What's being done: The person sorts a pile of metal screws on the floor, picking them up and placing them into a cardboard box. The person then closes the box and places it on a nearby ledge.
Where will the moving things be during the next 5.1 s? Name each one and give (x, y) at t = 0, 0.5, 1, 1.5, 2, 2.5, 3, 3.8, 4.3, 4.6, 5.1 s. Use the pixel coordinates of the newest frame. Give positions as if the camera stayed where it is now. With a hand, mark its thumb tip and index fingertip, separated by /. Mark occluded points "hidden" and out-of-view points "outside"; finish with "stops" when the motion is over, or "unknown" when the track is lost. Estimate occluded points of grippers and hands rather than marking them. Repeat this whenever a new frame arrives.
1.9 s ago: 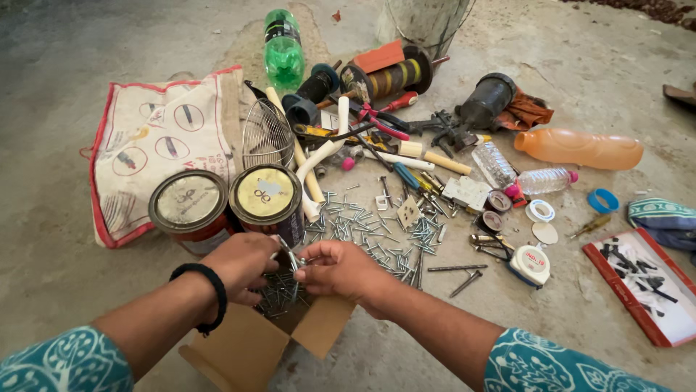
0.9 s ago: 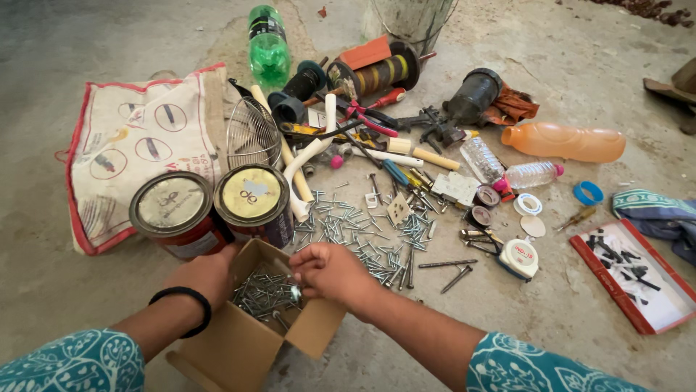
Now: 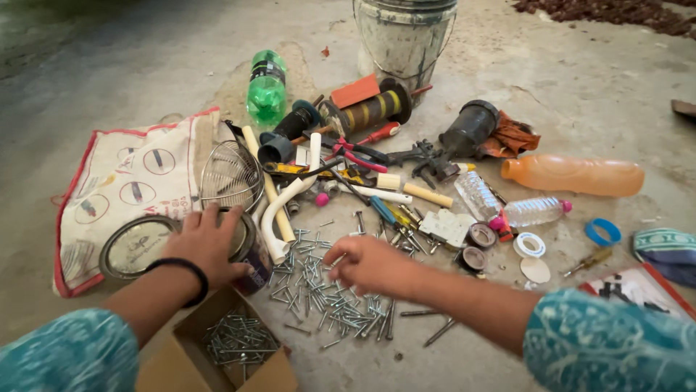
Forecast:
paint can with yellow lid: (241, 248) (235, 241) (227, 213) (123, 300) (119, 290) (131, 305) stops
paint can with pale lid: (141, 248) (141, 248) (141, 248) (141, 248) (141, 248) (169, 247) (201, 250) (225, 244) (236, 232) stops
long straight cream pipe: (268, 183) (268, 183) (268, 183) (268, 183) (268, 183) (268, 183) (268, 183) (296, 157) (354, 92) (348, 117) (348, 117)
bent white pipe: (315, 152) (315, 152) (315, 152) (315, 152) (315, 152) (315, 152) (315, 152) (373, 159) (393, 119) (415, 134) (433, 162)
bent white pipe: (275, 207) (275, 207) (275, 207) (275, 207) (275, 207) (275, 207) (275, 207) (320, 211) (322, 185) (347, 221) (341, 215)
bent white pipe: hidden hidden (277, 207) (277, 207) (277, 207) (277, 207) (277, 207) (293, 234) (355, 237) (373, 246) (346, 237)
left hand: (247, 271)/(238, 206) (245, 264)/(226, 193) (225, 219)/(175, 153) (131, 293)/(69, 251) (136, 287)/(69, 247) (220, 269)/(173, 225) (200, 291)/(168, 226) (225, 310)/(177, 261) (223, 313)/(179, 263) (224, 313)/(180, 260) (217, 310)/(174, 258)
right hand: (338, 273)/(325, 267) (332, 266)/(325, 258) (328, 248)/(320, 245) (337, 246)/(330, 241) (355, 258)/(350, 255) (356, 266)/(351, 260) (354, 267)/(348, 258) (289, 251)/(294, 223) (337, 164)/(338, 138) (384, 187)/(381, 164) (351, 249)/(359, 208)

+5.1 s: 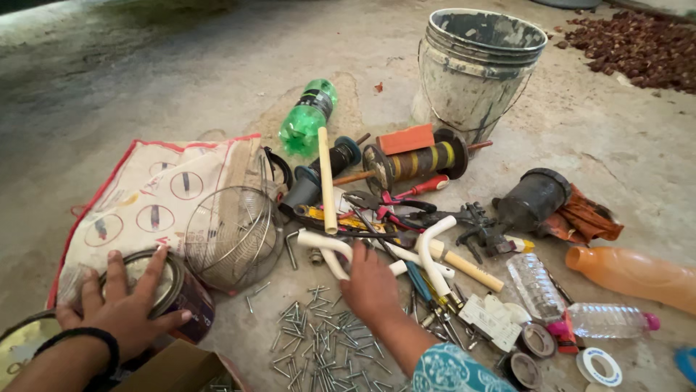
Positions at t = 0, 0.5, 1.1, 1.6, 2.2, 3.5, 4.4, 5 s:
bent white pipe: (337, 246) (364, 205) (444, 204) stops
bent white pipe: (337, 270) (349, 217) (421, 186) stops
left hand: (189, 316)/(161, 253) (185, 319)/(157, 255) (191, 318)/(164, 254) (214, 302)/(188, 234) (218, 298)/(192, 232) (221, 297)/(194, 231) (219, 281)/(240, 265) (307, 319)/(321, 315)
right hand: (340, 284)/(359, 241) (385, 222)/(382, 206) (295, 288)/(291, 280) (267, 310)/(259, 295) (277, 289)/(279, 279) (277, 292)/(257, 276) (327, 335)/(315, 328) (416, 386)/(417, 372)

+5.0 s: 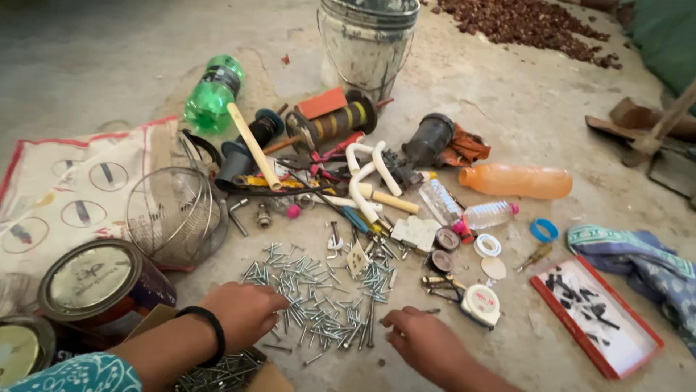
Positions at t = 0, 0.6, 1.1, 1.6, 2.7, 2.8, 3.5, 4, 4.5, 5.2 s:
handful of metal screws: hidden hidden hidden hidden hidden hidden (314, 309) (314, 299) (300, 296) (224, 314)
long metal bolt: (370, 323) (363, 308) (401, 301) (391, 277) stops
left hand: (272, 320)/(284, 310) (276, 298)/(289, 292) (261, 296)/(274, 290) (267, 297)/(280, 290) (279, 324)/(284, 255) (289, 331)/(286, 254) (296, 317)/(302, 286) (298, 288)/(304, 286) (289, 286)/(299, 277) (207, 310)/(226, 300)
right hand: (392, 337)/(388, 326) (360, 328)/(375, 320) (412, 307)/(414, 295) (363, 318)/(371, 319) (349, 333)/(342, 295) (350, 338)/(345, 297) (352, 341)/(346, 312) (339, 317)/(340, 307) (308, 281)/(296, 284) (247, 305)/(239, 301)

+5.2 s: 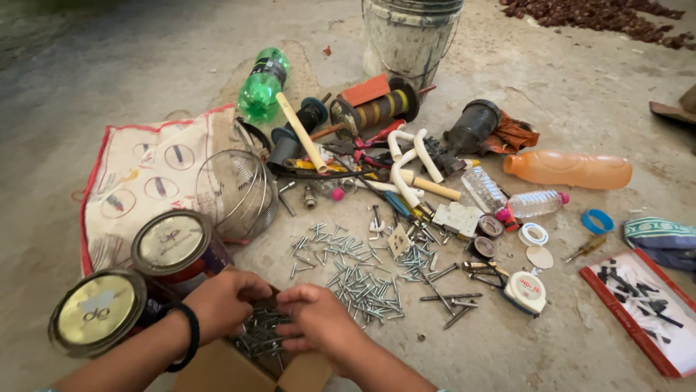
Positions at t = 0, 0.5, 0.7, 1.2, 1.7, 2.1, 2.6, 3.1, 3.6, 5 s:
beige socket plate: (398, 241) (398, 241) (398, 241) (398, 241) (398, 241) (398, 241) (398, 241) (398, 241) (398, 241) (378, 222)
handful of metal screws: hidden hidden hidden (321, 264) (309, 277) (286, 288) (241, 327) (241, 327) hidden hidden
left hand: (249, 311)/(267, 301) (289, 257)/(293, 238) (311, 257)/(303, 229) (304, 278)/(313, 262) (305, 276)/(307, 269) (282, 286)/(284, 278) (238, 336)/(240, 321) (238, 317)/(246, 311) (281, 287)/(285, 281) (376, 236)/(365, 218)
right hand: (289, 306)/(281, 302) (376, 312)/(361, 295) (385, 325)/(367, 293) (371, 306)/(355, 282) (377, 316)/(362, 288) (381, 311)/(372, 289) (388, 304)/(383, 280) (380, 307)/(374, 275) (350, 333)/(348, 307) (443, 375)/(433, 332)

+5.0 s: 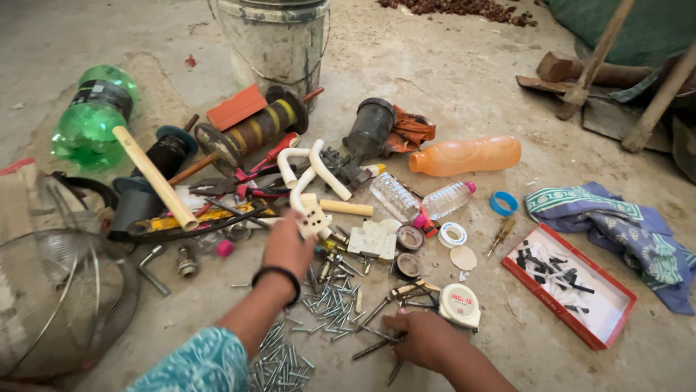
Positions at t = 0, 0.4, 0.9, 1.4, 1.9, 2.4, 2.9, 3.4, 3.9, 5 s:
beige socket plate: (313, 219) (302, 232) (293, 224) (293, 224) (293, 224) (292, 227) (304, 235) (350, 234) (338, 242) (330, 238)
blue-handled screwdriver: (296, 202) (296, 202) (296, 202) (296, 202) (296, 202) (296, 202) (296, 202) (296, 202) (296, 202) (299, 221)
white pipe clip: hidden hidden hidden (273, 293) (266, 286) (256, 277) (243, 264) stops
left hand: (317, 235)/(304, 220) (326, 274)/(312, 269) (279, 284)/(289, 268) (263, 278)/(277, 270) (256, 288)/(260, 275) (280, 244)/(284, 217) (296, 274)/(305, 271) (337, 233)/(340, 211) (322, 267)/(329, 252) (323, 259)/(306, 252)
right hand: (400, 355)/(385, 317) (400, 360)/(380, 321) (405, 360)/(384, 320) (407, 359)/(384, 320) (403, 351)/(381, 316) (405, 350)/(383, 323) (403, 352)/(388, 327) (392, 342)/(392, 332) (396, 348)/(378, 322) (391, 352)/(372, 325)

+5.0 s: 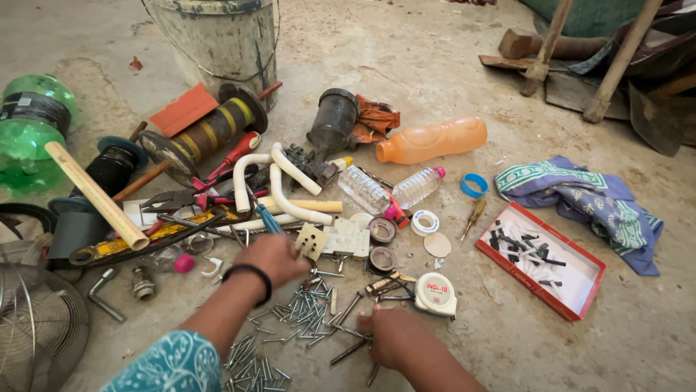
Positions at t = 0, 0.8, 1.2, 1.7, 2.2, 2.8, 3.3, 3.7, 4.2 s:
left hand: (304, 263)/(288, 257) (286, 265)/(280, 261) (287, 242)/(284, 244) (290, 273)/(306, 268) (288, 284)/(289, 283) (311, 300)/(312, 294) (314, 304)/(320, 305) (338, 285)/(334, 278) (329, 317)/(325, 301)
right hand: (380, 348)/(359, 324) (377, 344)/(356, 322) (377, 341)/(357, 321) (380, 342)/(358, 321) (377, 344)/(355, 321) (376, 339)/(356, 317) (374, 339)/(351, 313) (371, 338)/(352, 319) (376, 323)/(361, 316)

